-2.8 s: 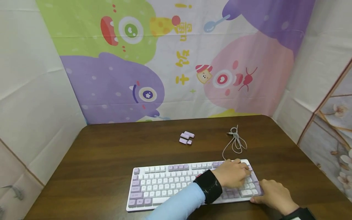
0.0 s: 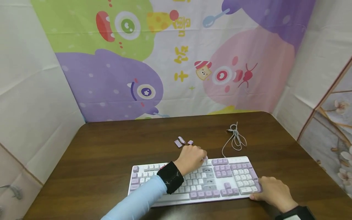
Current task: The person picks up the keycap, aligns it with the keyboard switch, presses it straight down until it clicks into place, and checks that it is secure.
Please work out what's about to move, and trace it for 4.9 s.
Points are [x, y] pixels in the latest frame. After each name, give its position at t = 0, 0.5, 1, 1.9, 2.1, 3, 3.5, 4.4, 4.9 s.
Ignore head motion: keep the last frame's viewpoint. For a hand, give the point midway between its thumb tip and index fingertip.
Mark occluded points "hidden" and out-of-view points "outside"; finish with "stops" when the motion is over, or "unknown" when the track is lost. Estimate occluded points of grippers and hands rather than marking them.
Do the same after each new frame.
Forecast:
long purple Shift keycap: [205, 158] [210, 172] [213, 184] [210, 186] [210, 186] [210, 184] [210, 184] [210, 185] hidden
left hand: [200, 155] [206, 168] [208, 179] stops

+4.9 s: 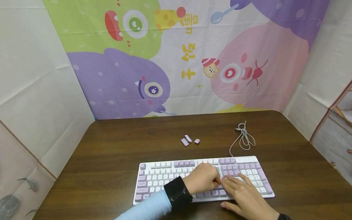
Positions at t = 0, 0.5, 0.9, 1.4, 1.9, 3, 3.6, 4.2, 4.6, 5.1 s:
purple Backspace keycap: [185, 142] [185, 142] [185, 142] [185, 142] [185, 142] hidden [182, 143] [186, 153] [205, 161] [214, 164]
left hand: [215, 179] [216, 189] [217, 194] [217, 194] [216, 191] [184, 140] [179, 144] [184, 151] [201, 157] [211, 162]
right hand: [216, 188] [216, 191] [217, 191] [216, 192] [216, 195] [257, 190] [257, 190] [257, 191] [251, 191] [213, 176]

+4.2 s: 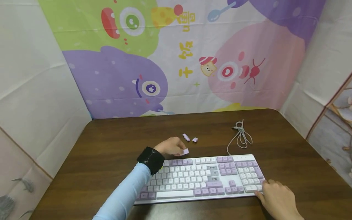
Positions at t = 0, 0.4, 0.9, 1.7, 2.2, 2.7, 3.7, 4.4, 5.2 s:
purple Backspace keycap: [184, 152] [203, 159] [212, 163] [211, 164] [211, 165] hidden hidden hidden [212, 166]
left hand: [182, 150] [199, 156] [209, 161] [208, 162] [206, 160] [206, 163] [209, 161] [206, 163] [201, 170]
right hand: [254, 188] [248, 189] [210, 175] [208, 171] [209, 171] [209, 172] [207, 173] [205, 173] [211, 176]

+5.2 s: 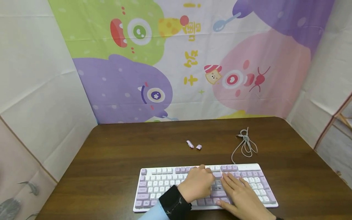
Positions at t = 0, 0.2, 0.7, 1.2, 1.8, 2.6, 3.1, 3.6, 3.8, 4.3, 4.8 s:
purple Enter keycap: [190, 144] [190, 144] [190, 144] [188, 148] [186, 157] [203, 165] [217, 181] [219, 187] [219, 186] [218, 185] hidden
left hand: [205, 179] [194, 170] [183, 145] [183, 147] [183, 154] [199, 163] [210, 178] [212, 182] [211, 183] [209, 182] [213, 187]
right hand: [216, 185] [235, 188] [252, 195] [250, 196] [250, 195] [250, 194] [232, 188] [214, 191] [214, 192] [214, 190] [216, 193]

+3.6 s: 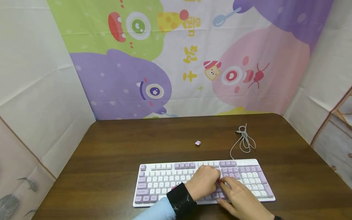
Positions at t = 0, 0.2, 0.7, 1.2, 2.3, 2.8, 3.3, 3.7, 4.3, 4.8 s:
left hand: [211, 178] [210, 178] [208, 177] [212, 182] [215, 185] [215, 186] [206, 188] [189, 165] [194, 144] [196, 142]
right hand: [213, 186] [213, 188] [213, 185] [215, 188] [215, 192] [214, 188] [218, 194] [254, 189] stops

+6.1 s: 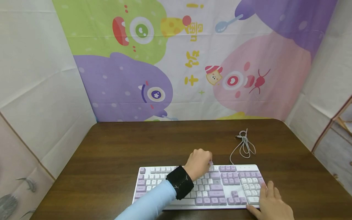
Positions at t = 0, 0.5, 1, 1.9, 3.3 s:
small purple keycap: [211, 163] [215, 171] [218, 180] [217, 180] hidden
left hand: [206, 160] [213, 176] [212, 176] [212, 175] [213, 186]

